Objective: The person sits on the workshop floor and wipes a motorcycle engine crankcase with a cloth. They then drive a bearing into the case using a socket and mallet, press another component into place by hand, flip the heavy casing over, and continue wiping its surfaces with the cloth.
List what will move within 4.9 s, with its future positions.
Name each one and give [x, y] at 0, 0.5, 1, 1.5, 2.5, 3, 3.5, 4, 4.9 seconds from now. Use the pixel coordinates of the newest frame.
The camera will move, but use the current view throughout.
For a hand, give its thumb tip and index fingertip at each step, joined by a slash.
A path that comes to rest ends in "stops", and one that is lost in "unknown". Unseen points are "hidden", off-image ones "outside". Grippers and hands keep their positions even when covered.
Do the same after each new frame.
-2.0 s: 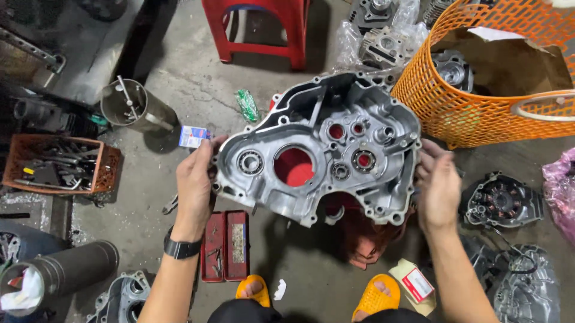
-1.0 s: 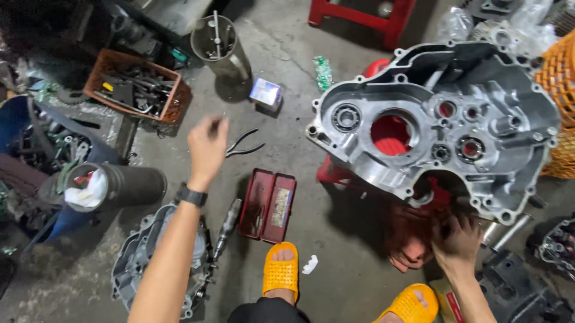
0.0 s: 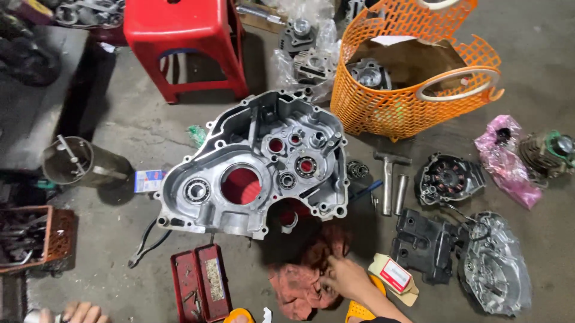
cylindrical steel impact driver: [50, 318] [174, 171] [283, 61] [299, 94] [321, 119] [326, 139] [317, 109] [315, 119] [313, 119]
steel hammer: [388, 175] [388, 175] [388, 175] [388, 175] [388, 175] [385, 166] [394, 163] [432, 133] [418, 93]
dirty reddish-orange cloth: [307, 276] [304, 261] stops
left hand: [74, 308]/[90, 315] [116, 159]/[139, 150] [295, 95]/[286, 80] [318, 108]/[303, 81] [339, 128]/[342, 87] [337, 113]/[317, 114] [336, 113]/[340, 98] [338, 126]/[327, 127] [335, 130]/[330, 124]
right hand: [325, 287]/[328, 262] [392, 206]/[387, 202] [319, 132]/[310, 106] [321, 131]/[306, 110] [411, 136]/[406, 136] [381, 178]/[393, 178] [387, 176]/[399, 178] [446, 177]/[440, 138] [445, 149]/[443, 109]

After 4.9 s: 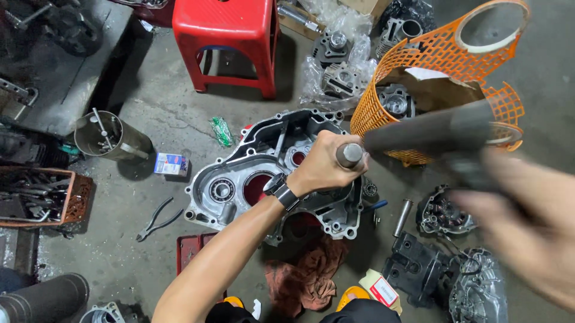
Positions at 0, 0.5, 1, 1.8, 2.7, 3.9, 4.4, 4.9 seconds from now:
steel hammer: [454, 148] [481, 165] [496, 65] outside hidden hidden [460, 136] [407, 94]
left hand: [365, 165]/[361, 158] [361, 162]/[354, 156] [376, 171]/[376, 146] [365, 161]/[369, 154] [369, 157]/[359, 157] [371, 154]/[371, 146] [365, 164]/[361, 162] [346, 167]/[348, 136]
right hand: [472, 206]/[476, 167] [466, 189]/[473, 170] [449, 150]/[463, 121] [475, 199]/[484, 170] [475, 212]/[481, 199] [443, 173]/[446, 128] [425, 208]/[427, 162] [348, 152]/[360, 130]

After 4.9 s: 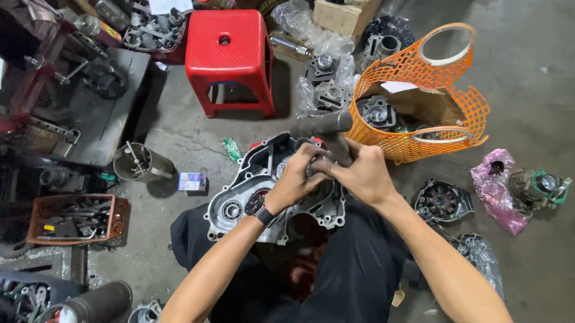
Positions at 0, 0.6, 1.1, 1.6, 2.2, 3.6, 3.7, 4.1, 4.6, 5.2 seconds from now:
cylindrical steel impact driver: [316, 167] [320, 168] [329, 178] [333, 180] [337, 178] [341, 176] [341, 177] [338, 183] [339, 186] [334, 182]
steel hammer: [331, 135] [330, 146] [341, 156] [344, 159] [353, 159] [485, 236] [439, 210] [388, 182] [392, 189] [345, 156]
left hand: [325, 175]/[324, 150] [318, 185]/[322, 163] [326, 196]/[333, 170] [326, 198]/[337, 168] [332, 192]/[348, 164] [355, 183]/[343, 181] [355, 184]/[341, 182] [352, 190]/[345, 186] [354, 187]/[344, 184] [342, 196]/[350, 170]
right hand: [320, 164]/[329, 146] [318, 174]/[322, 158] [329, 183]/[336, 170] [333, 185]/[341, 172] [343, 184]/[350, 167] [479, 263]/[484, 241] [440, 246]/[447, 212] [411, 230]/[413, 196] [388, 211]/[395, 184] [338, 185]/[346, 172]

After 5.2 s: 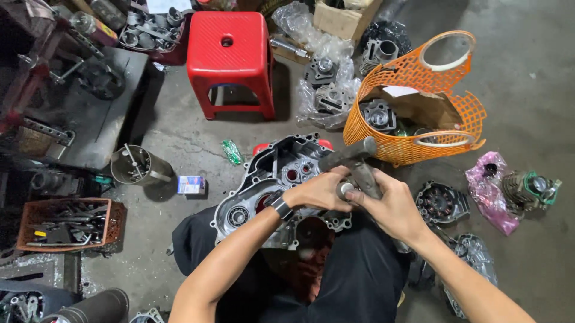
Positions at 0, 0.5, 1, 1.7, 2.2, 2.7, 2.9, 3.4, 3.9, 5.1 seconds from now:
cylindrical steel impact driver: [345, 190] [353, 191] [350, 189] [348, 191] [325, 193] [338, 188] [339, 187] [350, 176] [338, 190] [340, 182]
steel hammer: [358, 165] [436, 207] [397, 203] [452, 190] [409, 208] [391, 192] [387, 187] [372, 196] stops
left hand: [353, 204]/[360, 178] [365, 198]/[356, 195] [360, 193]/[354, 189] [359, 203]/[350, 181] [346, 199]/[343, 188] [358, 192]/[354, 179] [360, 192]/[354, 177] [351, 193]/[354, 169] [343, 205]/[350, 172] [346, 200]/[348, 176]
right hand: [350, 194]/[357, 181] [432, 236]/[445, 224] [422, 239]/[431, 210] [440, 208]/[440, 199] [411, 227]/[417, 208] [392, 208]/[396, 187] [391, 204]/[391, 186] [407, 177]/[408, 161] [343, 199]/[340, 175] [341, 201]/[344, 168]

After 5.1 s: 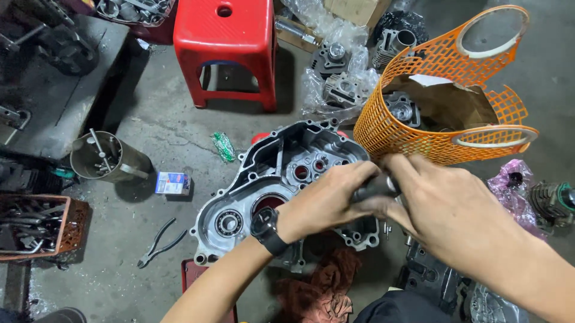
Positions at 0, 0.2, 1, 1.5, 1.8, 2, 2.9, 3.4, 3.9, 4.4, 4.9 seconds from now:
cylindrical steel impact driver: [376, 188] [370, 191] [372, 187] [383, 184] [378, 187] [372, 194] [361, 150] [366, 155] [367, 152] [367, 153] [353, 159]
left hand: [380, 211]/[383, 180] [374, 207]/[380, 175] [374, 206]/[378, 168] [378, 206]/[381, 168] [378, 210]/[380, 172] [368, 211]/[380, 178] [338, 184]/[360, 135] [340, 184]/[364, 142] [342, 181]/[365, 141] [343, 180]/[364, 140] [358, 178]/[360, 140]
right hand: [378, 214]/[384, 169] [390, 218]/[376, 178] [386, 204]/[383, 170] [383, 201]/[390, 155] [378, 207]/[386, 163] [380, 208]/[374, 176] [359, 168]/[358, 125] [364, 173]/[365, 127] [367, 172]/[360, 123] [371, 168]/[365, 128] [358, 167]/[354, 126]

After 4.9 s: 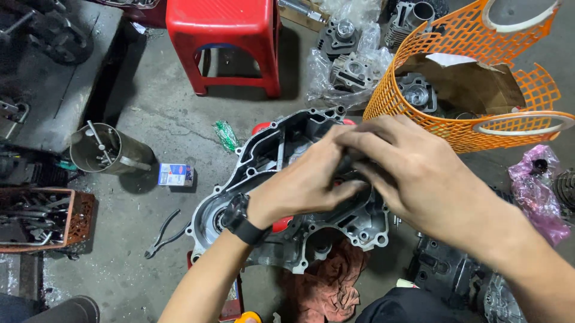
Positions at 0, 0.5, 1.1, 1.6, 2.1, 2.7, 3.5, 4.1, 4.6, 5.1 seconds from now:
cylindrical steel impact driver: [350, 161] [349, 152] [349, 149] [342, 158] [349, 154] [349, 151] [353, 152] [350, 159] [361, 162] outside
left hand: [357, 181]/[359, 138] [354, 176]/[355, 134] [346, 174]/[350, 134] [346, 176]/[350, 141] [352, 181]/[353, 139] [355, 178]/[353, 142] [354, 179]/[354, 141] [348, 184]/[351, 155] [350, 189]/[373, 145] outside
right hand: [355, 172]/[350, 126] [349, 179]/[359, 131] [347, 176]/[346, 129] [351, 170]/[347, 133] [352, 170]/[362, 136] [351, 162]/[359, 126] [349, 174]/[355, 130] [368, 180]/[345, 136] [408, 179]/[419, 126] [471, 197]/[470, 171]

